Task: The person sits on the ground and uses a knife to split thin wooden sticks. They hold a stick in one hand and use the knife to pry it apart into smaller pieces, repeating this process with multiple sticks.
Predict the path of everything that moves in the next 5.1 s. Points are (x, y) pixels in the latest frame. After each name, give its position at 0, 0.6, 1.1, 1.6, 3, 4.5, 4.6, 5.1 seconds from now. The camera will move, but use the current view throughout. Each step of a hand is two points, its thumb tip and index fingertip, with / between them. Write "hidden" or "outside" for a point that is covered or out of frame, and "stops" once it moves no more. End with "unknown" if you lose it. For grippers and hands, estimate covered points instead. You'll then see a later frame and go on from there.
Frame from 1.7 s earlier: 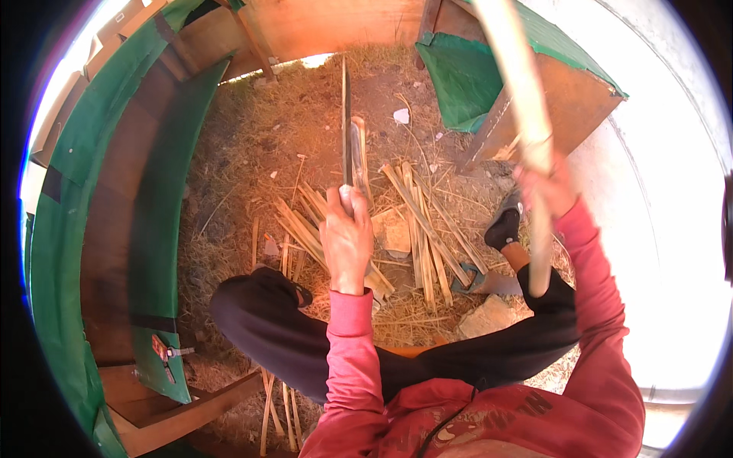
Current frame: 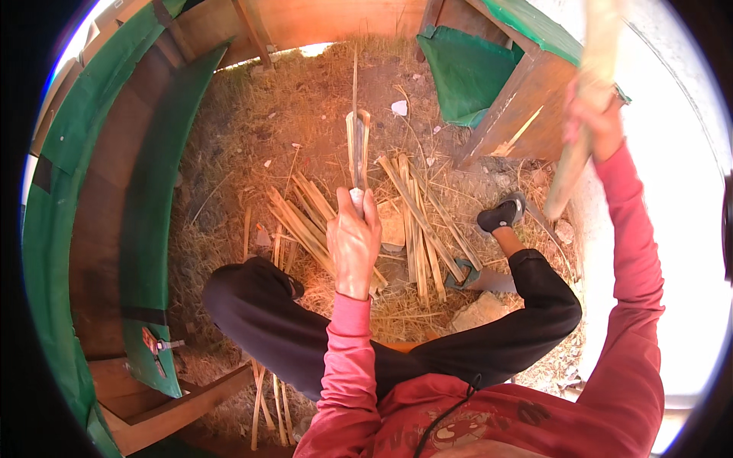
long machete knife: (355, 143) (340, 158) (345, 159) (318, 122) (309, 129) (326, 157) (321, 175) (325, 186)
long round bamboo pole: (598, 74) (575, 86) (444, 167) (457, 142) (448, 115) (429, 172) (403, 206) hidden
split bamboo slat: (359, 147) (345, 149) (352, 144) (330, 120) (318, 116) (322, 118) (311, 139) (330, 134)
left hand: (369, 192)/(357, 203) (351, 197)/(340, 206) (349, 195)/(340, 202) (299, 155)/(290, 162) (300, 165)/(288, 176) (321, 184)/(310, 194) (316, 189)/(303, 196) (324, 197)/(316, 208)
right hand: (558, 117)/(558, 105) (539, 132)/(538, 118) (469, 229)/(467, 224) (459, 221)/(457, 208) (431, 146)/(433, 144) (433, 196)/(436, 198) (434, 241)/(439, 244) (348, 131)/(356, 111)

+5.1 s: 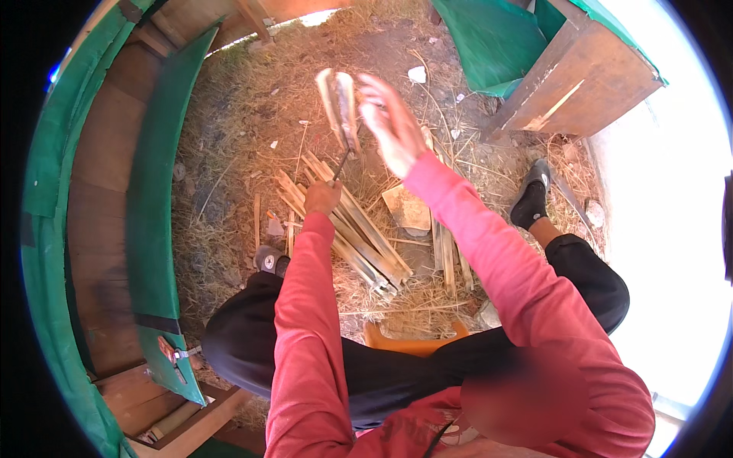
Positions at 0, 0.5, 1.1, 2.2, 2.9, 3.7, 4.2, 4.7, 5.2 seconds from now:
long machete knife: (340, 168) (365, 184) stops
split bamboo slat: (341, 110) (325, 125) (471, 182) (514, 87) (650, 33) (477, 122) (482, 154) stops
split bamboo slat: hidden hidden (232, 178) (479, 177) stops
wide pale bamboo slat: (344, 246) (344, 246) (344, 246) (344, 246) (344, 246) (345, 241) (357, 223) (514, 120) (265, 102)
left hand: (339, 181)/(331, 192) (286, 69)/(309, 84) (130, 191)/(151, 189) (427, 251)/(425, 246) (380, 253)/(357, 244) (364, 262)/(349, 259) (355, 233)/(346, 234) (340, 170)/(344, 164) (267, 105)/(279, 115)
right hand: (362, 113)/(369, 86) (317, 103)/(311, 88) (549, 196)/(548, 194) (533, 153)/(521, 132) (676, 109)/(667, 92) (519, 186)/(524, 182) (383, 234)/(384, 229) (414, 224)/(421, 221) (349, 221)/(369, 209)

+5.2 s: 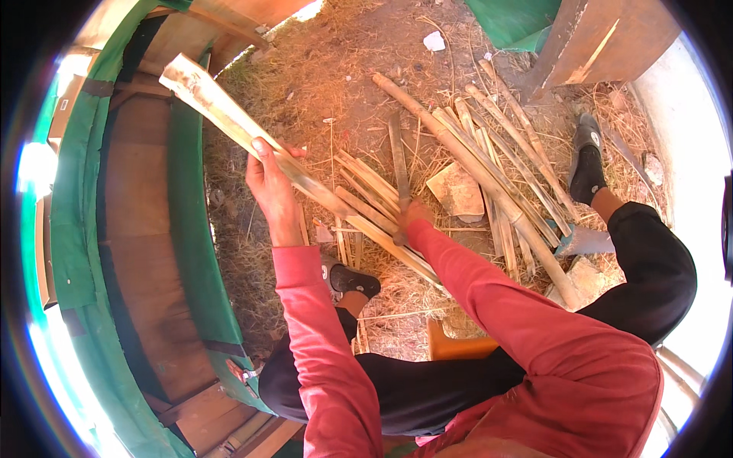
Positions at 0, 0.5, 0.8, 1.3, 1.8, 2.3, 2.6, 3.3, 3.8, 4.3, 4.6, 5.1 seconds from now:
long machete knife: (401, 174) (477, 174) (469, 98) (370, 131) (344, 145) (310, 149) (300, 155) (287, 174) (340, 158) (349, 158) (367, 153) (363, 167)
long round bamboo pole: (481, 177) (481, 177) (481, 177) (481, 177) (481, 177) (481, 177) (478, 162) hidden (558, 118) (608, 87) (678, 134) (545, 199)
wide pale bamboo slat: (254, 140) (334, 116) (347, 128) (360, 136) (355, 142) (355, 202) (356, 196) (293, 273) (325, 275) (336, 261) (343, 273) (342, 248)
left hand: (260, 139)/(280, 141) (335, 122)/(321, 105) (357, 129)/(341, 115) (373, 135)/(355, 119) (372, 144)/(349, 126) (366, 246)/(351, 226) (341, 247)/(336, 246) (334, 231)/(330, 243) (381, 221)/(364, 226) (393, 216)/(374, 226) (393, 230)/(369, 229) (385, 242)/(366, 236)
right hand: (396, 217)/(416, 199) (502, 227)/(505, 215) (495, 235)/(510, 219) (428, 226)/(456, 224) (402, 238)/(432, 226) (399, 233)/(401, 194) (513, 215)/(534, 198) unknown

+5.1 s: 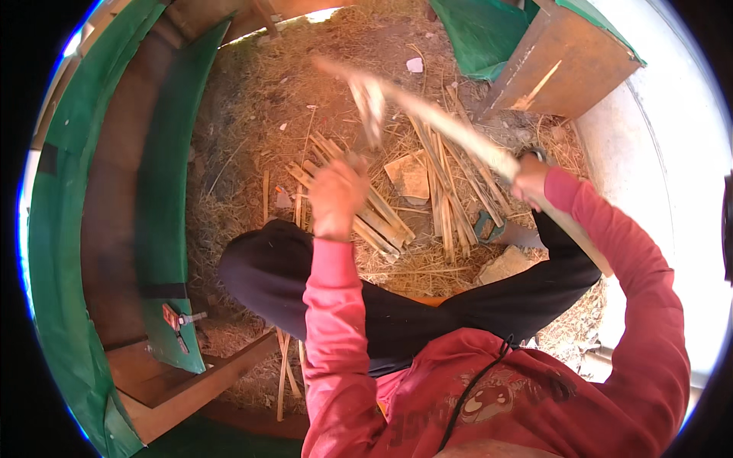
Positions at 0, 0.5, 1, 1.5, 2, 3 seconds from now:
long machete knife: (363, 110) (350, 126) (360, 146) (371, 133) (369, 150) (372, 173)
long round bamboo pole: (481, 149) (551, 54) (446, 138) (471, 125) (448, 170) (448, 170)
wide pale bamboo slat: (370, 109) (350, 97) (339, 115) (361, 86) (364, 108) (490, 159)
left hand: (361, 168)/(345, 166) (359, 149)/(341, 147) (367, 165)/(354, 163) (375, 153)/(363, 155) (372, 159)/(360, 159) (177, 146)/(197, 148)
right hand: (522, 179)/(526, 178) (531, 87)/(530, 75) (477, 191)/(479, 189) (476, 163)/(481, 158) (403, 121)/(414, 94) (569, 179)/(562, 176)

